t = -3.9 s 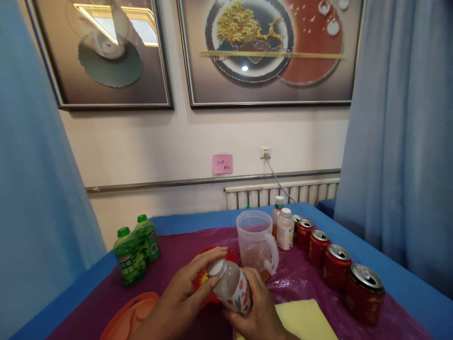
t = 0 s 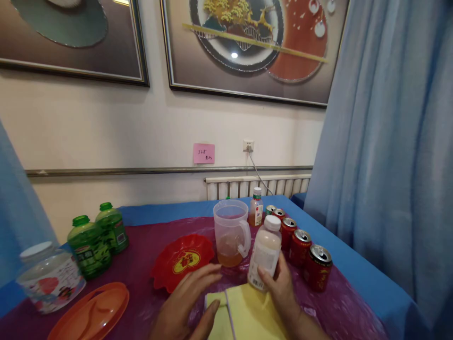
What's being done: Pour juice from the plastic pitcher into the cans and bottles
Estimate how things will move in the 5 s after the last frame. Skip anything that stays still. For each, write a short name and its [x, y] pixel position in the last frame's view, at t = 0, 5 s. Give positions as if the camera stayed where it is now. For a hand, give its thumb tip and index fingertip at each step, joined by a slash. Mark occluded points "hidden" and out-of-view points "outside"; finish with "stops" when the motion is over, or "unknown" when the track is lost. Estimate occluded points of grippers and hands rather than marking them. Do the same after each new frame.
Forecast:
clear bottle with white leaf-print label: [265, 256] [249, 198]
white cap of leaf-label bottle: [273, 223] [169, 322]
left hand: [215, 306]/[223, 277] [197, 324]/[200, 303]
right hand: [259, 267]/[266, 248] [257, 208]/[258, 194]

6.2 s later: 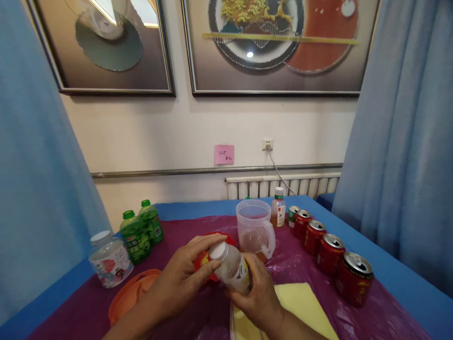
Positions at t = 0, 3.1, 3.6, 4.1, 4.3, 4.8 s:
clear bottle with white leaf-print label: [233, 269] [87, 285] stops
clear bottle with green neck band: [278, 210] [278, 207] [284, 224] [294, 255] [291, 284] [285, 297]
white cap of leaf-label bottle: [218, 250] [74, 257] stops
white cap of green-banded bottle: [279, 191] [279, 190] [284, 197] [292, 207] [280, 234] [274, 250]
right hand: [234, 291]/[236, 262] [272, 211]/[278, 208] unknown

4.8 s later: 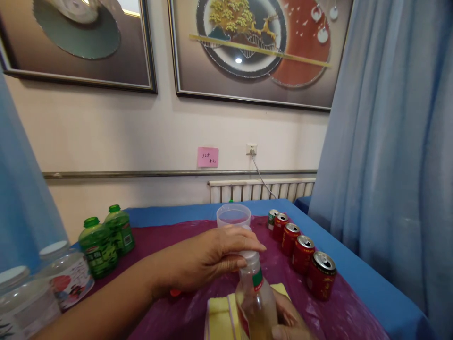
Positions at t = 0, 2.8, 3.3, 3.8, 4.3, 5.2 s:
clear bottle with green neck band: [257, 304] [264, 207] [234, 202] [233, 199] [254, 207] [206, 277]
white cap of green-banded bottle: [249, 258] hidden hidden hidden [188, 315] [182, 260]
right hand: [279, 337]/[249, 297] [275, 207]/[262, 196] [233, 209]/[226, 211] [235, 206]/[225, 209] [264, 212]/[254, 198] [210, 294]/[216, 262]

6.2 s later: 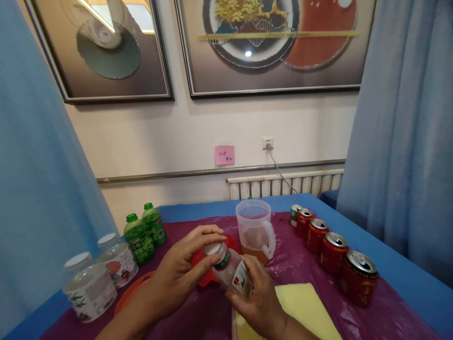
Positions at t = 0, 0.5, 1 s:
clear bottle with green neck band: [232, 271] [228, 279] [226, 286]
left hand: [217, 257]/[227, 242] [218, 255]/[220, 223] [218, 263]/[219, 232]
right hand: [234, 291]/[237, 260] [229, 301]/[232, 266] [229, 309]/[229, 270]

